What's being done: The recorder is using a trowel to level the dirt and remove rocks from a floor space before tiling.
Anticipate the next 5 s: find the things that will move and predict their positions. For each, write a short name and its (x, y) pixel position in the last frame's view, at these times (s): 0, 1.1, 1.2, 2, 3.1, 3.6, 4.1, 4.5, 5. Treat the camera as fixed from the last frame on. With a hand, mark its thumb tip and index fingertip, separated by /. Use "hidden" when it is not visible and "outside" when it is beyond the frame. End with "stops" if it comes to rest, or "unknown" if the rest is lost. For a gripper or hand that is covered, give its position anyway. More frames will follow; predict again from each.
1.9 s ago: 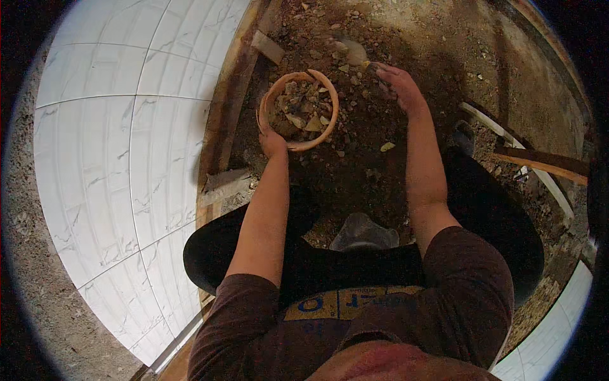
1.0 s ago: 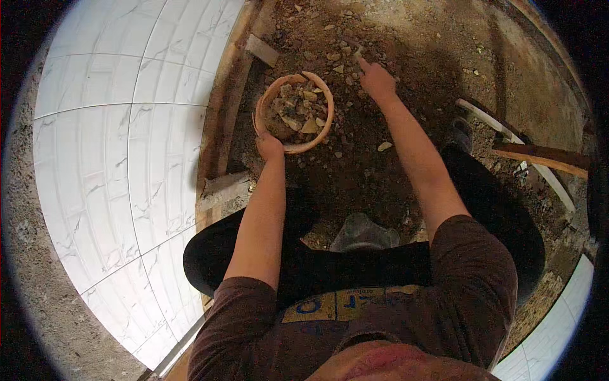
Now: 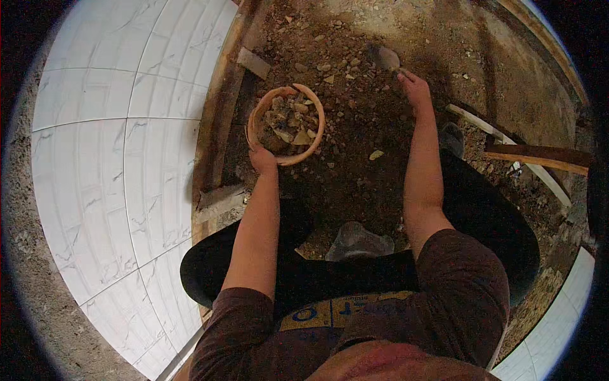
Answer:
metal hand trowel: (391, 63) (333, 76) (330, 75) (366, 70) (353, 72) (312, 87) (378, 53) (352, 70) (355, 80)
left hand: (252, 143)/(250, 151) (262, 145)/(255, 152) (265, 147)/(256, 151) (259, 140)/(254, 149) (257, 144)/(252, 151) (267, 141)/(257, 144) (254, 141)/(255, 149) stops
right hand: (398, 76)/(402, 73) (347, 89)/(351, 76) (346, 90)/(349, 77) (369, 82)/(375, 77) (369, 83)/(366, 79) (348, 95)/(343, 83) (376, 68)/(381, 63) (361, 88)/(361, 77) (371, 100)/(370, 90)

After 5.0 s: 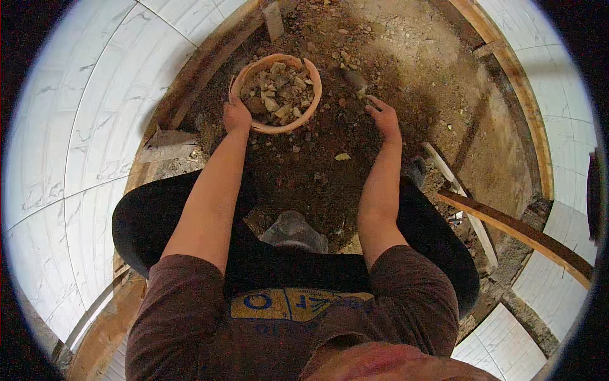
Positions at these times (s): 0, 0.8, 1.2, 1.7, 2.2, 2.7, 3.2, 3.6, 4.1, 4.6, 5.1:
metal hand trowel: (357, 84) (350, 79) (382, 72) (349, 72) (357, 80) (361, 84) (322, 64) (339, 62) (349, 75) (360, 74) (376, 68)
orange plastic bucket of rubble: (277, 93) (276, 93) (278, 93) (259, 95) (268, 93) (275, 94) (276, 93) (268, 93) (270, 93) (275, 95) (267, 94)
right hand: (363, 108)/(365, 99) (347, 100)/(354, 93) (378, 87)/(385, 84) (358, 91)/(362, 86) (353, 92)/(355, 88) (369, 98)/(366, 94) (362, 80)/(351, 73) (365, 90)/(362, 80) (362, 92)/(363, 87) (357, 91)/(361, 87) (376, 84)/(375, 82)

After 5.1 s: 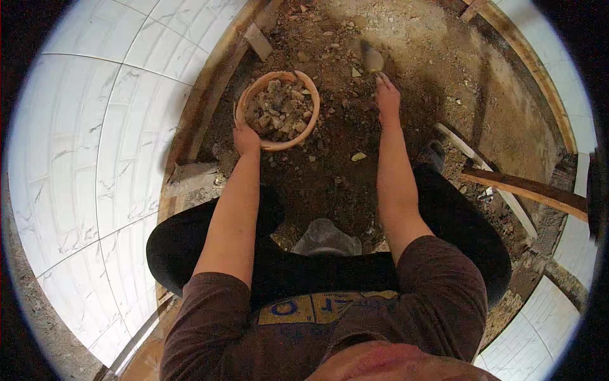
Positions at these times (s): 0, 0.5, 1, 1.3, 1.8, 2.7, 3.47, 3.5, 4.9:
metal hand trowel: (374, 63) (369, 76) (357, 81) (370, 77) (363, 75) (385, 66) (361, 67) (352, 63) (322, 42)
orange plastic bucket of rubble: (278, 110) (282, 110) (272, 111) (282, 109) (283, 110) (285, 109) (293, 109) (285, 109) (250, 111)
left hand: (243, 122)/(235, 130) (244, 117)/(244, 128) (236, 124)/(233, 134) (244, 119)/(238, 128) (245, 121)/(243, 128) (248, 118)/(243, 125) (257, 115)/(253, 125) (246, 119)/(241, 127) (242, 125)/(236, 130)
right hand: (377, 79)/(377, 78) (363, 93)/(370, 86) (357, 95)/(359, 93) (373, 89)/(373, 88) (377, 91)/(377, 89) (392, 78)/(391, 75) (359, 75)/(361, 74) (349, 71)/(350, 70) (373, 71)/(367, 65)

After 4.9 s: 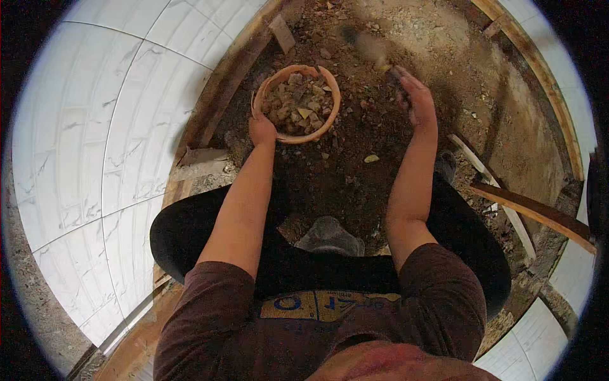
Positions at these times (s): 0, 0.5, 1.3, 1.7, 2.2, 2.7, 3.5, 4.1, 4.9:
metal hand trowel: (377, 55) (432, 119) (472, 121) (395, 103) (457, 94) (414, 101) (392, 79) (419, 83) (422, 92)
orange plastic bucket of rubble: (297, 104) (331, 107) (319, 109) (315, 104) (320, 111) (326, 113) (318, 114) (329, 113) (332, 111)
right hand: (417, 90)/(413, 84) (418, 136)/(428, 131) (463, 129)/(470, 132) (398, 108)/(398, 103) (451, 99)/(455, 98) (427, 96)/(428, 93) (415, 84)/(413, 81) (414, 109)/(418, 93) (428, 103)/(428, 99)

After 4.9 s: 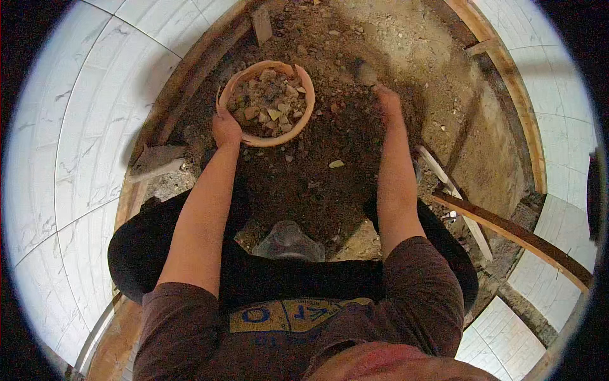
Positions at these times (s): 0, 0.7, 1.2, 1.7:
metal hand trowel: (368, 76) (363, 71) (357, 68) (343, 67)
right hand: (376, 88)/(375, 84) (369, 80)/(368, 79) (363, 76)/(360, 78) (349, 77)/(349, 71)

